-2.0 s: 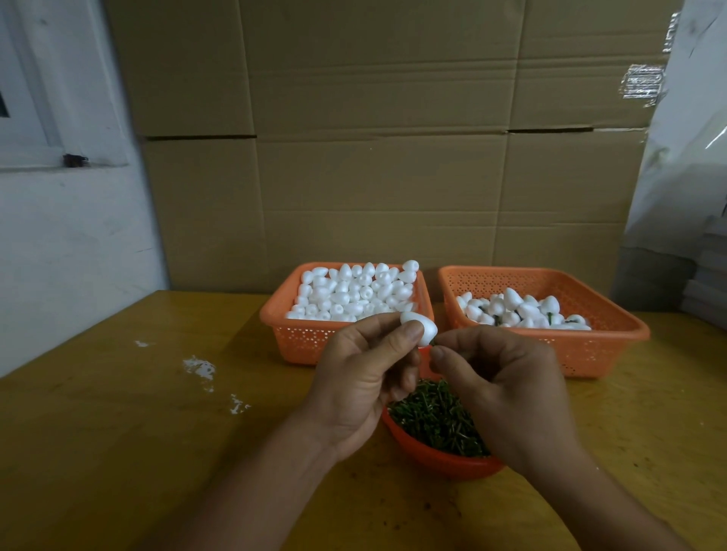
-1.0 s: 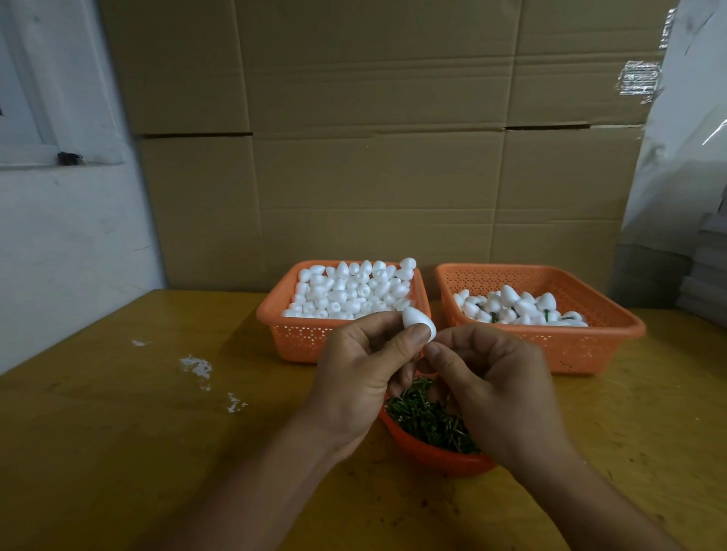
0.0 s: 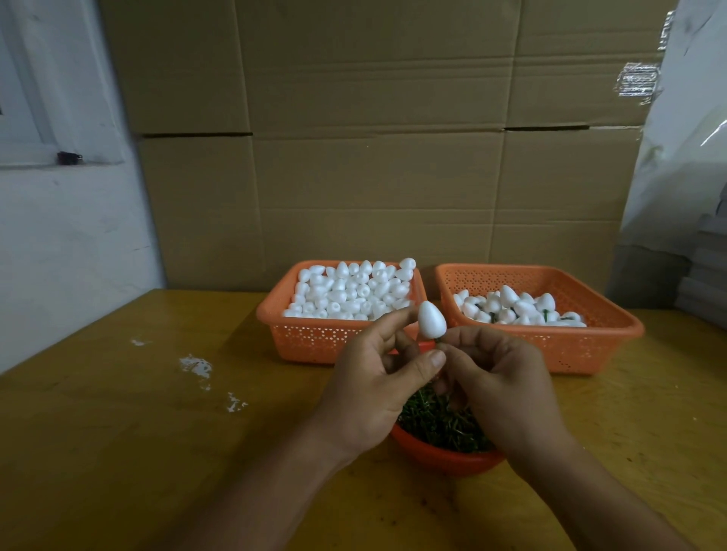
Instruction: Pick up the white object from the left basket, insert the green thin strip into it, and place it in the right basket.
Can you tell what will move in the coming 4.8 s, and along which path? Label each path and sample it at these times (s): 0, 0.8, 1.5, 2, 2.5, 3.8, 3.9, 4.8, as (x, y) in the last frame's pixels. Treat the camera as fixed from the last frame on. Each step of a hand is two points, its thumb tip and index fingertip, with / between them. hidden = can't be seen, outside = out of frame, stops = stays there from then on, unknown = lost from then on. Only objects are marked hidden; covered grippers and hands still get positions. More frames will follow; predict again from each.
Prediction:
white foam bud: (431, 320) (531, 285) (541, 296) (553, 308) stops
thin green stem: (437, 342) (538, 293) hidden hidden hidden hidden hidden hidden
left hand: (439, 354)/(439, 309) (433, 363)/(436, 355) (433, 358)/(442, 367) (361, 304)/(386, 312) (366, 297)/(374, 296) (384, 300)/(385, 294) (384, 294)/(388, 291) (405, 325)/(428, 307)
right hand: (439, 348)/(432, 347) (551, 297)/(544, 313) (527, 276)/(509, 289) (467, 338)/(470, 377) (460, 346)/(463, 379) (448, 359)/(447, 372) (448, 358)/(445, 370) (449, 384)/(446, 383)

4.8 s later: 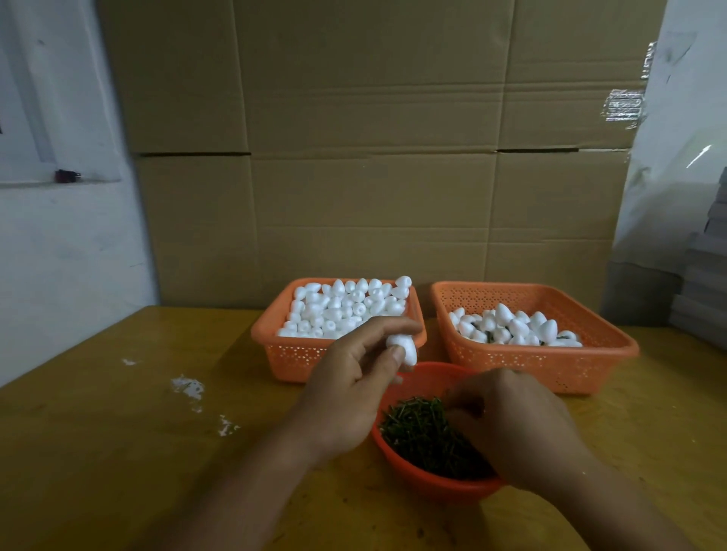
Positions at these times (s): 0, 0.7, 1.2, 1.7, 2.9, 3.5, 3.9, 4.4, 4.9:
white foam bud: (401, 349) (407, 348) (401, 350) (398, 357) (409, 367) (415, 354) (415, 352) (409, 352) (406, 354)
left hand: (400, 347)/(424, 329) (412, 354)/(430, 348) (397, 335)/(414, 348) (397, 335)/(414, 355) (414, 345)/(410, 371) (415, 360)/(426, 356) (420, 348)/(428, 363) (421, 351)/(420, 371) (419, 353)/(412, 374)
right hand: (446, 407)/(443, 406) (430, 425)/(437, 428) (432, 392)/(438, 400) (445, 362)/(434, 352) (424, 375)/(421, 375) (423, 378)/(416, 383) (422, 376)/(417, 390) (415, 379)/(409, 391) (411, 380)/(403, 389)

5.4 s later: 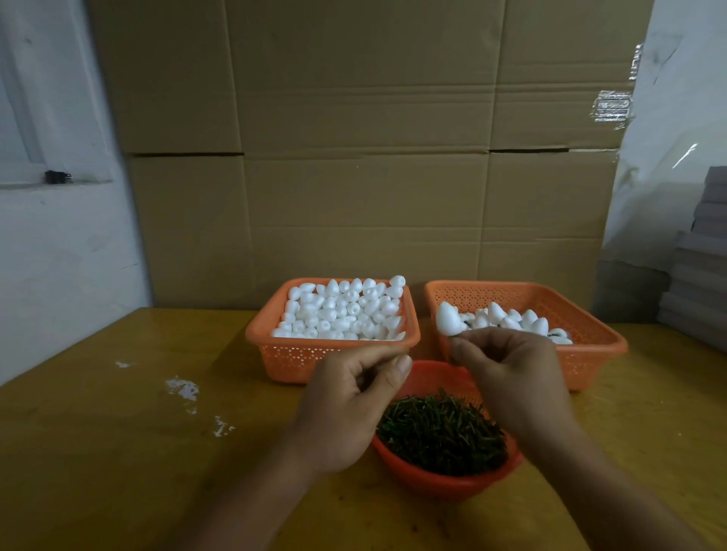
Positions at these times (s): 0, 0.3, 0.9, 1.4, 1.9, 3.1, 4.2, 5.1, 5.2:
white foam bud: (449, 319) (507, 298) hidden hidden (528, 320) stops
white foam bud: hidden hidden hidden hidden hidden hidden (380, 349) (399, 353) (397, 351)
thin green stem: (456, 337) (515, 307) hidden hidden hidden hidden hidden hidden hidden
left hand: (413, 358)/(428, 346) (413, 370)/(430, 366) (412, 374)/(424, 377) (413, 379)/(408, 390) (375, 351)/(375, 349) (340, 335)/(333, 324) (387, 355)/(387, 318) (404, 360)/(413, 333) (397, 352)/(410, 325)
right hand: (450, 341)/(445, 349) (521, 316)/(527, 339) (523, 315)/(535, 323) (495, 331)/(475, 321) (451, 377)/(434, 351) (450, 377)/(437, 362) (438, 399)/(428, 368) (428, 440)/(435, 430) (429, 439)/(441, 431)

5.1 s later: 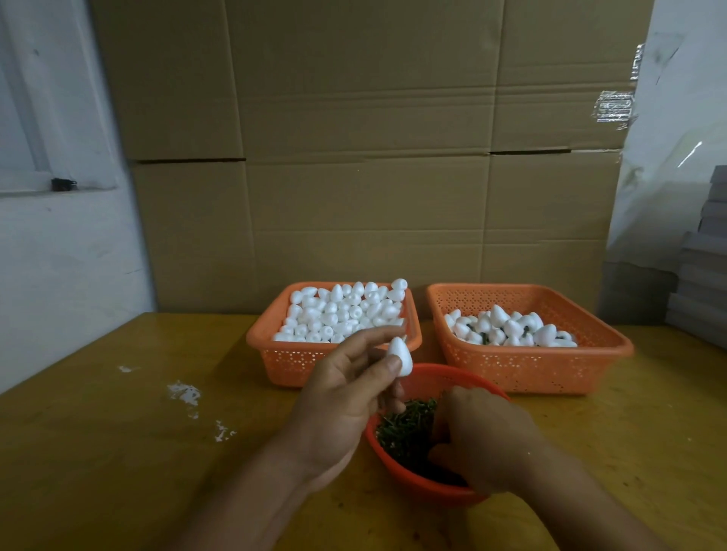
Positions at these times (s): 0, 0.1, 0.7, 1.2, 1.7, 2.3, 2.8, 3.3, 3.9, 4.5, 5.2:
white foam bud: (399, 357) (397, 355) (386, 355) (381, 358) (385, 368) (392, 379) (394, 379) (400, 355) (397, 353) (396, 351) (412, 335)
thin green stem: hidden hidden hidden hidden (408, 361) (406, 380) (407, 380) hidden hidden hidden hidden
left hand: (403, 364)/(413, 337) (396, 356)/(410, 328) (379, 346)/(400, 339) (379, 342)/(395, 359) (385, 344)/(395, 372) (393, 349)/(400, 388) (393, 353)/(405, 383) (402, 363)/(415, 358) (401, 354)/(413, 360) (400, 353)/(414, 358) (420, 366)/(424, 335)
right hand: (430, 445)/(437, 435) (431, 444)/(443, 435) (433, 431)/(441, 436) (429, 394)/(422, 396) (431, 377)/(419, 368) (407, 387)/(408, 396) (409, 391)/(405, 396) (404, 383)/(397, 387) (404, 383)/(395, 382) (404, 381)/(392, 385) (414, 357)/(408, 364)

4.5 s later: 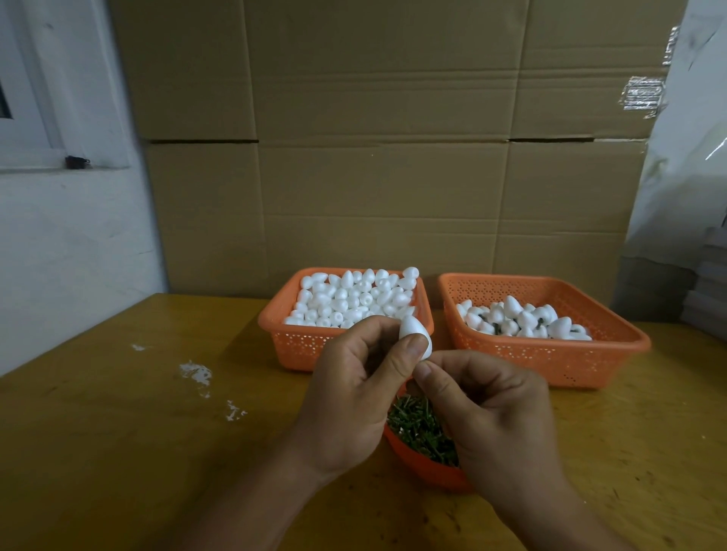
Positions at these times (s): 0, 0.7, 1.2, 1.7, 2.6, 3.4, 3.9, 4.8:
white foam bud: (415, 336) (432, 321) (535, 288) (532, 300) stops
left hand: (419, 338)/(432, 344) (438, 352)/(442, 322) (434, 371)/(438, 372) (436, 378)/(439, 373) (411, 361)/(413, 360) (382, 326)/(388, 290) (385, 322)/(386, 281) (422, 336)/(417, 316)
right hand: (423, 367)/(409, 370) (431, 344)/(425, 350) (551, 299)/(553, 323) (547, 309)/(558, 318) (500, 356)/(485, 318) (484, 367)/(472, 330) (481, 370)/(467, 337) (474, 374)/(461, 346)

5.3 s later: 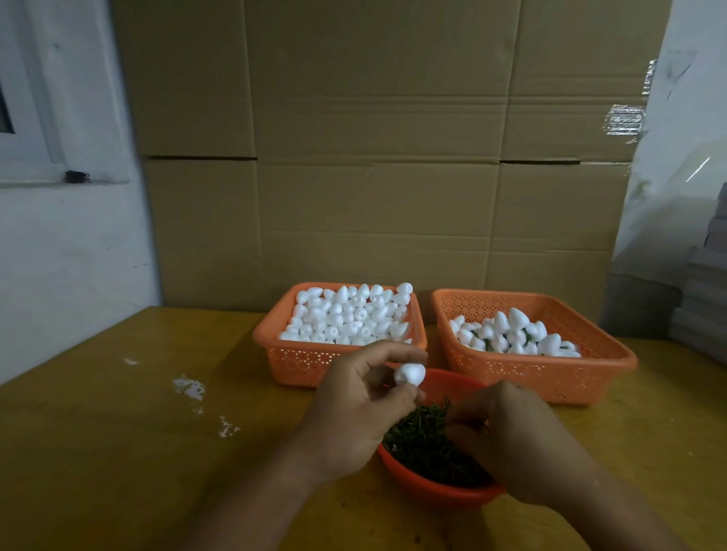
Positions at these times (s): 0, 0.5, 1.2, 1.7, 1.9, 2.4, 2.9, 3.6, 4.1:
white foam bud: (410, 374) (406, 363) (400, 362) (396, 366) (399, 367) (401, 370) (402, 374) (410, 379) (416, 366)
left hand: (414, 386)/(427, 354) (424, 372)/(431, 357) (397, 352)/(415, 347) (396, 346)/(410, 366) (398, 347)/(413, 367) (401, 344)/(414, 373) (404, 345)/(411, 383) (419, 357)/(417, 385) (415, 359)/(430, 370)
right hand: (443, 424)/(444, 433) (420, 443)/(430, 432) (437, 405)/(438, 406) (428, 393)/(437, 371) (440, 388)/(431, 384) (442, 384)/(433, 378) (426, 392)/(422, 392) (419, 399)/(417, 395) (427, 392)/(423, 387)

